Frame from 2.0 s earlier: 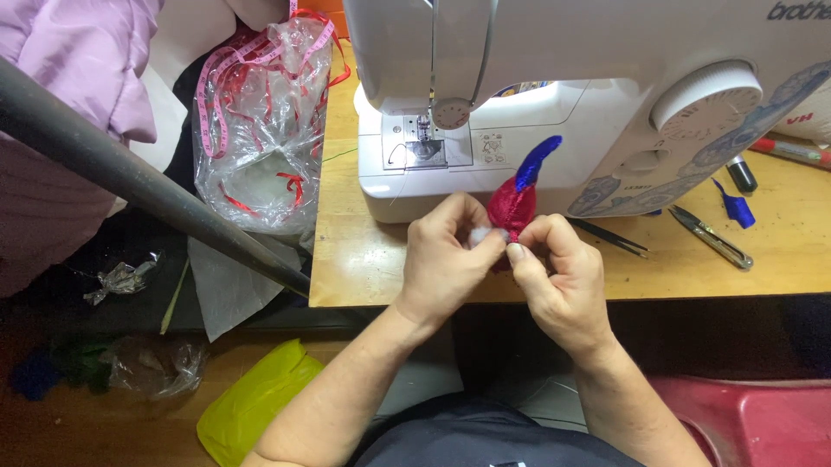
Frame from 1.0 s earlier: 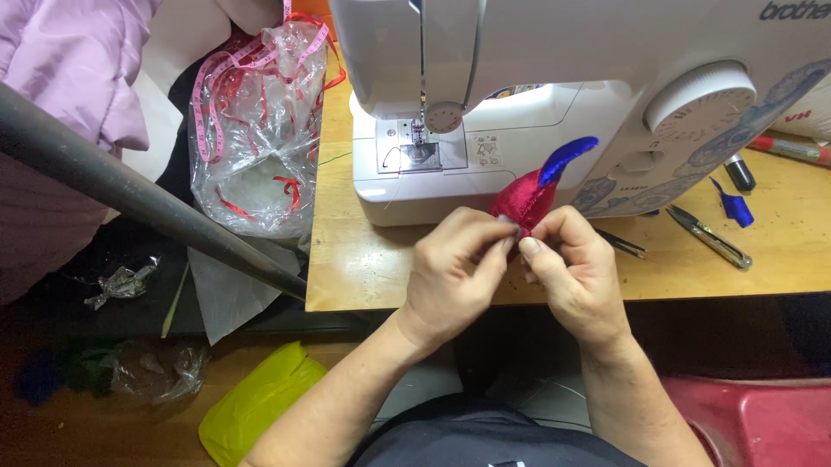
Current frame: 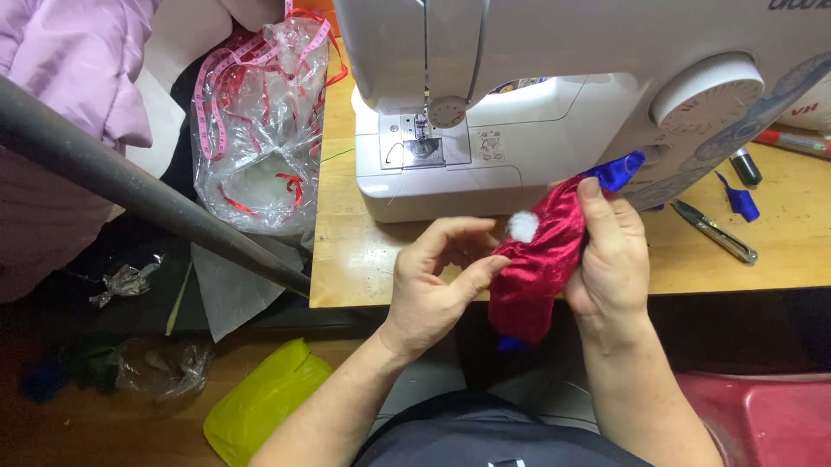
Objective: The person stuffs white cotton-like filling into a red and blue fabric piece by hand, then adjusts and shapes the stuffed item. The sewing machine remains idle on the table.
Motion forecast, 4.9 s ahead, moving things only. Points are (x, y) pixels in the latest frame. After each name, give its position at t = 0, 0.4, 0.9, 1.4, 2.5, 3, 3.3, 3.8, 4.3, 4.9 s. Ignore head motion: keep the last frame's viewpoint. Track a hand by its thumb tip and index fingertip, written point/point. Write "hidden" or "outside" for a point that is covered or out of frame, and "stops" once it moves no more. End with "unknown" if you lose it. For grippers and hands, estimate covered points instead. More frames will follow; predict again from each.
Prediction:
red and blue fabric piece: (543, 257) (542, 255) (532, 263) (540, 290) (528, 284) (484, 218) (496, 238) (495, 229) (512, 239) (515, 252)
white cotton filling: (523, 226) (521, 246) hidden hidden hidden hidden hidden hidden hidden hidden
left hand: (506, 261)/(493, 220) (537, 281)/(529, 252) (538, 297)/(517, 260) (539, 353)/(519, 320) (526, 319)/(528, 313) (491, 245)/(472, 216) (501, 255)/(499, 246) (489, 255)/(494, 255) (513, 278)/(520, 303) (516, 299)/(523, 290)
right hand: (589, 179)/(563, 197) (572, 194)/(544, 192) (573, 192)/(537, 192) (538, 213)/(518, 220) (488, 211)/(487, 212) (510, 266)/(510, 206) (553, 204)/(545, 179) (498, 240)/(506, 209) (534, 222)/(533, 199) (564, 217)/(520, 220)

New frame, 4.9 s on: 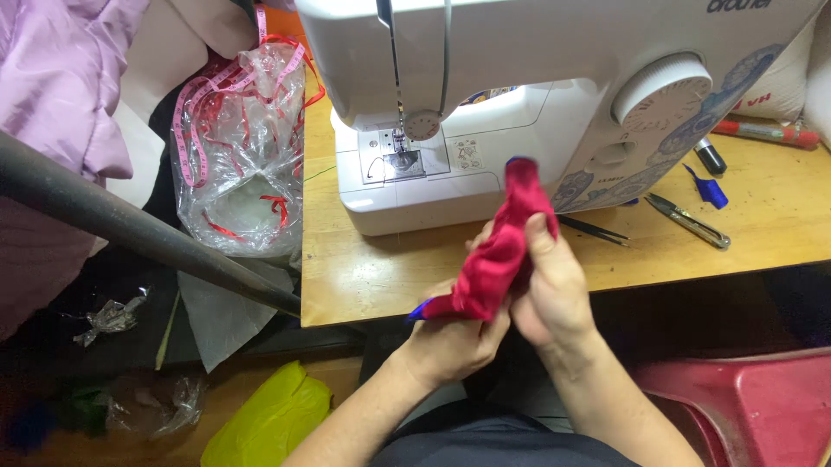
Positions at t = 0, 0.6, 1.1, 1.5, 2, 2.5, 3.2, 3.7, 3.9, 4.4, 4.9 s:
red and blue fabric piece: (497, 253) (505, 292) (474, 232) (473, 232) (475, 234) (483, 230) (487, 244) (503, 248) (493, 244) (503, 238) (499, 256)
left hand: (502, 298)/(508, 289) (450, 235)/(436, 221) (459, 234)/(454, 229) (449, 226)/(445, 225) (462, 229)/(455, 221) (479, 228)/(460, 217) (472, 222)/(463, 220) (499, 243)/(503, 229) (458, 220)/(460, 209) (509, 236)/(484, 203) (543, 264)/(537, 252)
right hand: (540, 215)/(499, 222) (514, 222)/(465, 246) (500, 254)/(473, 261) (495, 273)/(511, 236) (489, 260)/(492, 226) (503, 253)/(507, 231) (485, 272)/(485, 309) (502, 289)/(491, 300) (482, 281)/(471, 281) (512, 258)/(493, 256) (489, 316)/(480, 311)

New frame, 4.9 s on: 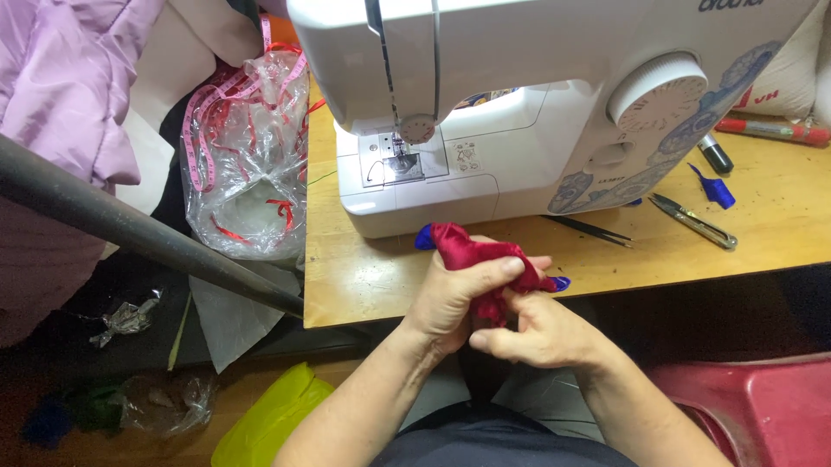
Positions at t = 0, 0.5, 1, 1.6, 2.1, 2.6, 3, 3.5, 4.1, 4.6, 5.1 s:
red and blue fabric piece: (493, 259) (518, 230) (515, 233) (541, 236) (520, 250) (533, 245) (523, 246) (529, 252) (523, 245) (539, 261) (524, 259)
left hand: (533, 267)/(528, 255) (498, 234)/(485, 207) (496, 235)/(502, 210) (522, 281)/(537, 257) (502, 252)/(501, 242) (516, 239)/(515, 240) (515, 230)/(516, 242) (523, 249)/(526, 259) (505, 228)/(513, 215) (539, 243)/(533, 232) (534, 240)/(534, 231)
right hand: (486, 319)/(477, 314) (528, 245)/(524, 259) (490, 278)/(474, 285) (545, 256)/(514, 250) (500, 270)/(505, 250) (515, 259)/(534, 242) (509, 264)/(505, 251) (514, 264)/(510, 218) (528, 258)/(526, 234) (505, 272)/(516, 258) (495, 276)/(510, 279)

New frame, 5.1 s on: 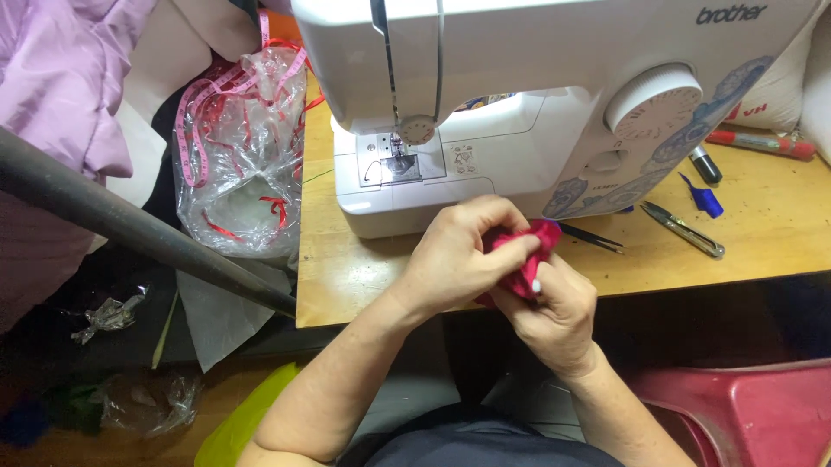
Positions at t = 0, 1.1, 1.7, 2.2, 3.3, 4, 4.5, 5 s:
red and blue fabric piece: (522, 263) (517, 271) (510, 285) (469, 244) (540, 254) (533, 268) (525, 243) (524, 264)
left hand: (533, 244)/(533, 235) (529, 215)/(533, 221) (532, 225)/(534, 234) (567, 264)/(558, 270) (490, 257)/(459, 233) (493, 273)/(487, 222) (491, 275)/(469, 253) (507, 247)/(514, 230)
right hand: (492, 279)/(507, 283) (539, 234)/(524, 233) (513, 291)/(507, 298) (507, 299)/(515, 298) (526, 273)/(549, 246) (510, 291)/(504, 269) (533, 248)/(532, 228) (517, 288)/(523, 263)

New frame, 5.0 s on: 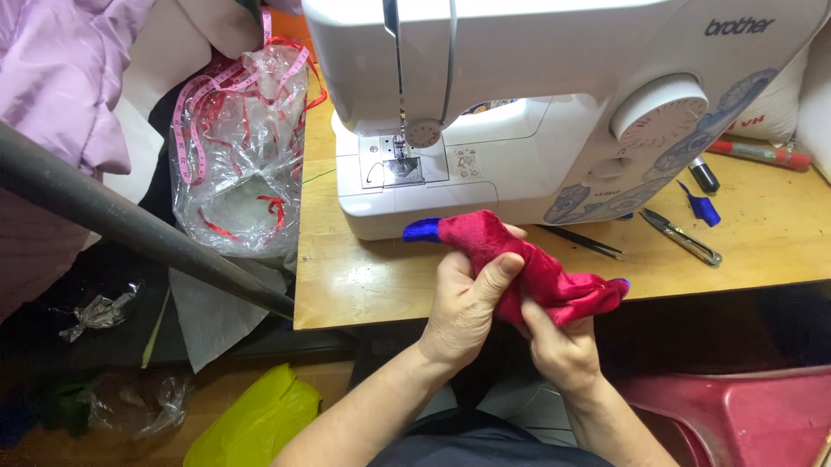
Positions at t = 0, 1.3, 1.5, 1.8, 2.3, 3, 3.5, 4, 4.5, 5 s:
red and blue fabric piece: (530, 270) (530, 267) (539, 277) (539, 290) (552, 259) (550, 273) (550, 272) (557, 241) (550, 248) (526, 249)
left hand: (516, 254)/(521, 236) (498, 246)/(520, 236) (531, 266)/(543, 250) (554, 317)/(558, 325) (534, 257)/(516, 220) (538, 252)/(538, 248) (544, 260)/(546, 246) (525, 266)/(476, 173) (517, 251)/(499, 197) (501, 264)/(473, 253)
right hand: (521, 293)/(527, 268) (522, 294)/(528, 268) (516, 322)/(530, 334) (513, 345)/(495, 310) (540, 267)/(561, 252) (532, 287)/(524, 248) (514, 296)/(505, 274) (529, 273)/(554, 245) (531, 264)/(543, 246) (518, 286)/(524, 296)

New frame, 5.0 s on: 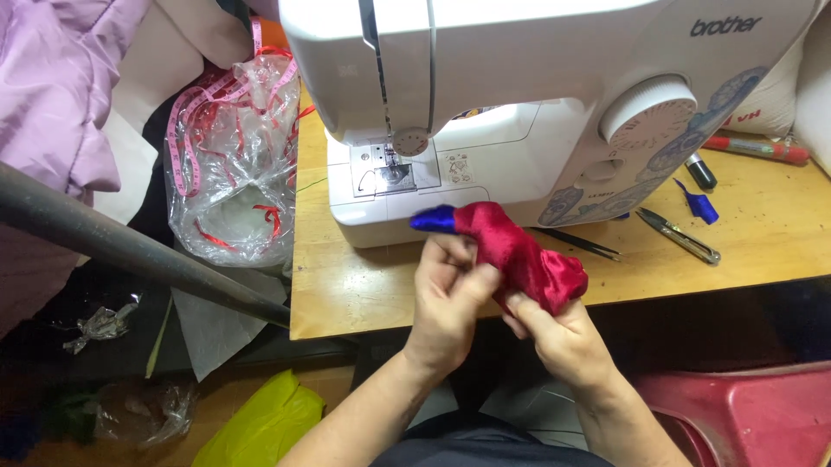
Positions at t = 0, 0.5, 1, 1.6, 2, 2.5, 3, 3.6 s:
red and blue fabric piece: (517, 256) (530, 265) (524, 269) (527, 286) (530, 315) (519, 279) (532, 294) (553, 307)
left hand: (491, 271)/(463, 261) (543, 274)/(577, 265) (486, 238)/(512, 227) (525, 241)/(571, 265) (554, 286)/(592, 317) (487, 231)/(494, 211) (500, 238)/(498, 229) (541, 282)/(553, 250)
right hand: (511, 292)/(517, 303) (520, 322)/(512, 304) (518, 300)/(510, 297) (512, 340)/(507, 355) (514, 359)/(505, 342) (498, 324)/(503, 355) (506, 328)/(493, 293) (505, 365)/(484, 312)

